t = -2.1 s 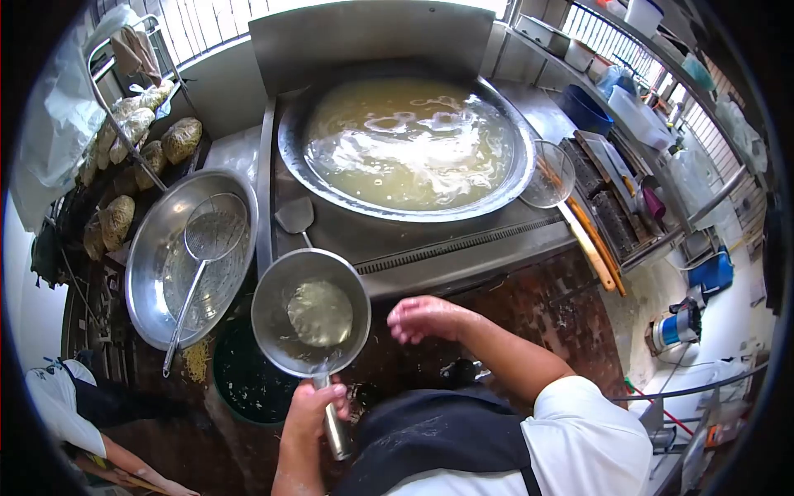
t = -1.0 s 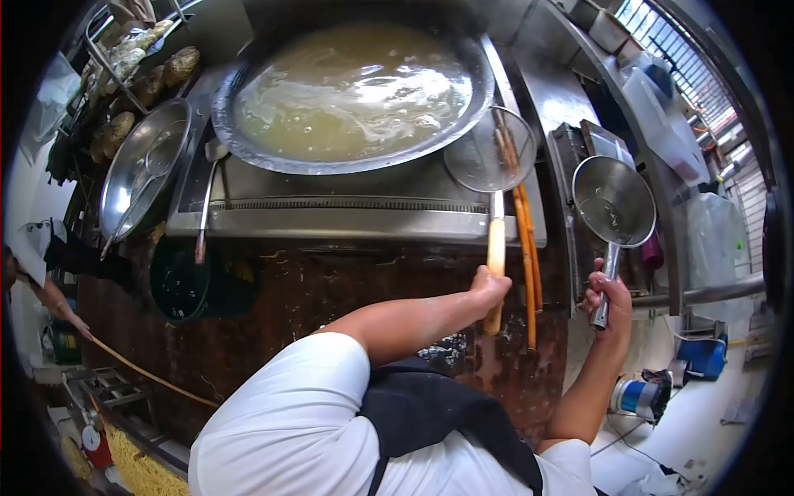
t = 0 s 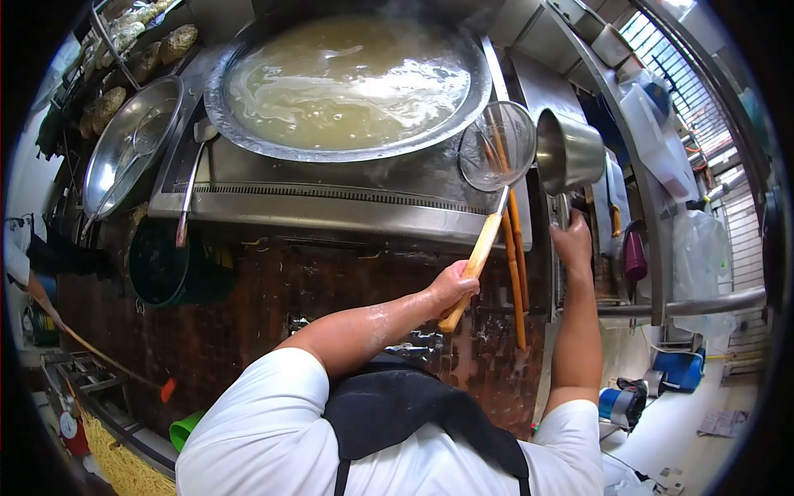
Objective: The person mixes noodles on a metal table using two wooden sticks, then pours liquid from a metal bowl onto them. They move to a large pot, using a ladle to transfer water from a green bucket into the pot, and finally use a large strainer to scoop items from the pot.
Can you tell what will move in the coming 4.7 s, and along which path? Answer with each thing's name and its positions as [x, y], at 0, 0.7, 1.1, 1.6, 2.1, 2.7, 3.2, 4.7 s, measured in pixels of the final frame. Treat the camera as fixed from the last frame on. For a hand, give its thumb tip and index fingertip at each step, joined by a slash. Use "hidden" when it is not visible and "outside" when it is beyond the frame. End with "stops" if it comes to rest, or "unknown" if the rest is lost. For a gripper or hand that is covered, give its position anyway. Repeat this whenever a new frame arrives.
steel saucepan-style ladle: [568, 154] [557, 161] [163, 198] [139, 268] [170, 267] [106, 249] [132, 148] [140, 148]
mesh strainer with wooden handle: [502, 177] [477, 169] stops
left hand: [479, 287]/[483, 271] [416, 266]/[397, 244] [240, 328]/[239, 316] [162, 380]/[165, 380] [201, 415]/[207, 416] [142, 344]/[150, 342] [147, 163]/[148, 146] [167, 158]/[172, 151]
right hand: [555, 224]/[568, 213] [529, 247]/[537, 235] [203, 307]/[207, 278] [156, 294]/[160, 286] [186, 282]/[190, 281] [123, 288]/[128, 282] [139, 208]/[152, 196] [172, 160]/[172, 169]

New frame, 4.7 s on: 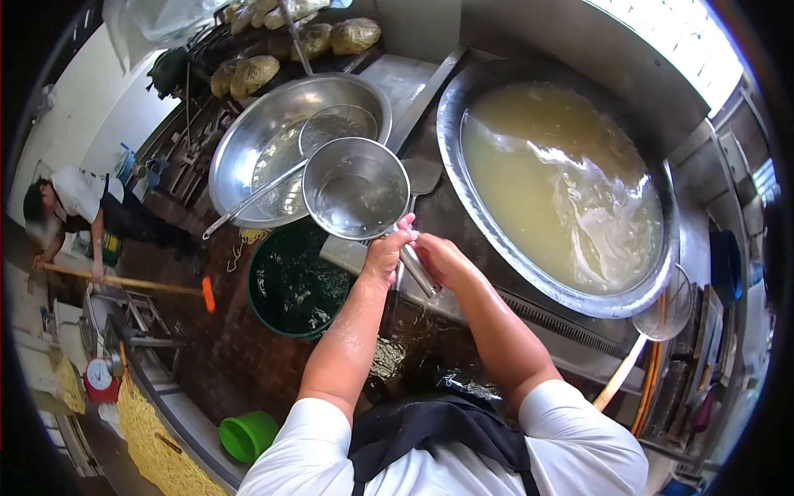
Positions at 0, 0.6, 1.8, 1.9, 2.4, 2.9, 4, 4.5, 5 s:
steel saucepan-style ladle: [357, 190] [442, 157] [422, 261] [424, 255] [412, 232] [399, 224] [353, 251] [266, 348] [300, 307]
wire skimmer with steel handle: [320, 149] [320, 149] [320, 149] [320, 149] [317, 152] [316, 142] [267, 317] [288, 423] [319, 423]
long metal spatula: [414, 201] [414, 201] [414, 201] [414, 201] [414, 201] [339, 221] [326, 274] stops
left hand: [410, 233]/[412, 220] [386, 288]/[391, 275] [221, 225]/[214, 208] [222, 222]/[214, 208] [219, 206]/[215, 197] [241, 245]/[242, 239] [295, 440]/[293, 446] [335, 481]/[332, 485] [345, 483]/[347, 486]
right hand: [413, 234]/[407, 244] [457, 241]/[452, 235] [407, 340]/[416, 337] [409, 333]/[417, 330] [397, 309]/[407, 306] [380, 288]/[390, 294] [381, 350]/[385, 335] [303, 381]/[308, 370] [322, 336]/[325, 333]

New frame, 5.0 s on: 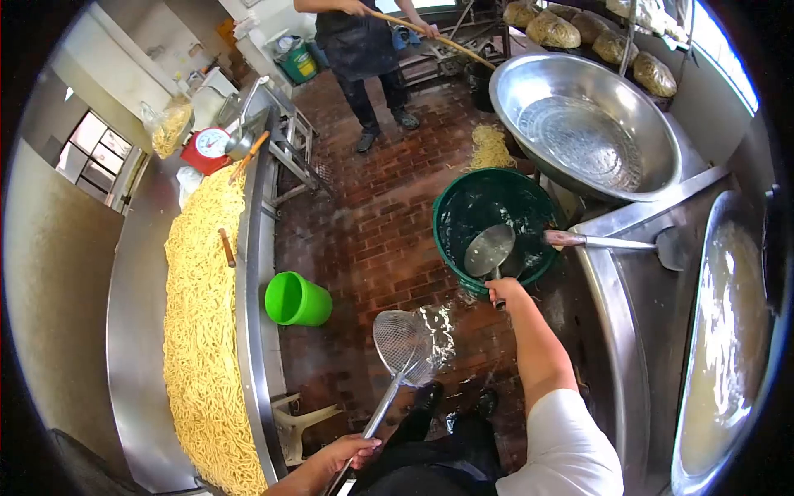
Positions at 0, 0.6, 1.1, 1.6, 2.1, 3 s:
steel saucepan-style ladle: [493, 252] [507, 341] [533, 463] [529, 465] [495, 471] outside
wire skimmer with steel handle: [402, 362] [456, 369] [457, 407] [463, 415] [440, 367] [446, 434]
left hand: [378, 442]/[374, 445] [405, 430]/[395, 434] [416, 447]/[408, 452] [413, 452]/[406, 458] [472, 378]/[480, 389] [370, 459]/[361, 452]
right hand: [486, 294]/[490, 294] [492, 400]/[498, 398] outside/[503, 495] outside outside outside

